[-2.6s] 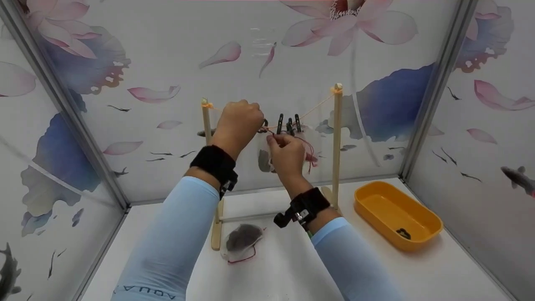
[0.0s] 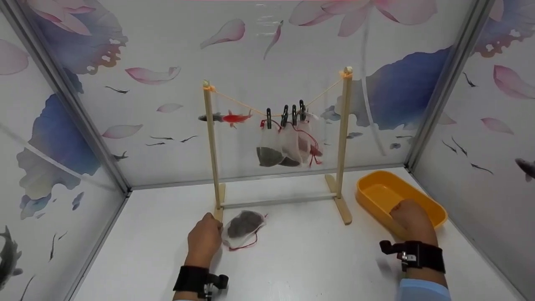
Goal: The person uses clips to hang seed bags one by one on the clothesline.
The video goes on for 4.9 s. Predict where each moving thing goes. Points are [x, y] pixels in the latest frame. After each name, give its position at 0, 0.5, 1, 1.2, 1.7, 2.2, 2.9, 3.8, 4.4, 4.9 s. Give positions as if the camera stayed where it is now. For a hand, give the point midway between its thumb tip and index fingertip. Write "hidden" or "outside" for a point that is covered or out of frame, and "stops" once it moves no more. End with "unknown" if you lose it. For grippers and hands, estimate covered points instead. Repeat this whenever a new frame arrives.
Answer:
dark green clip: hidden [394, 201] [321, 185] [288, 192] [261, 208] [238, 203] [239, 203] [228, 192] [240, 106] [247, 104]
mesh bag of dark seeds with red drawstring: [244, 227] [244, 227] [244, 227] [244, 227] [244, 227] [244, 227] [244, 231] [238, 202] [251, 144] [254, 139]
left hand: [225, 229] [224, 228] [246, 206] [261, 203] [258, 209] [236, 204] [236, 205] [227, 195] [234, 107] [243, 94]

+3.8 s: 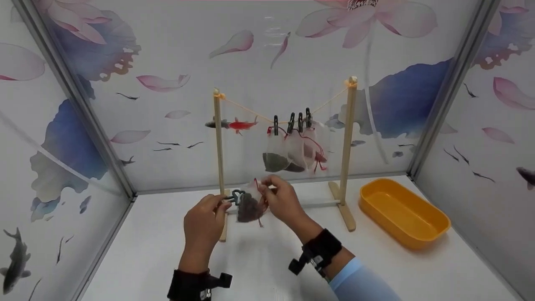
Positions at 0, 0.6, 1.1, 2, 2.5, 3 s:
dark green clip: [235, 197] [249, 113] [256, 111] [258, 116] [259, 113] [263, 119]
mesh bag of dark seeds with red drawstring: [250, 205] [262, 149] [265, 144] [263, 142] [268, 143] hidden
left hand: [234, 200] [243, 114] [251, 102] [257, 109] [259, 112] unknown
right hand: [263, 188] [273, 136] [277, 128] stops

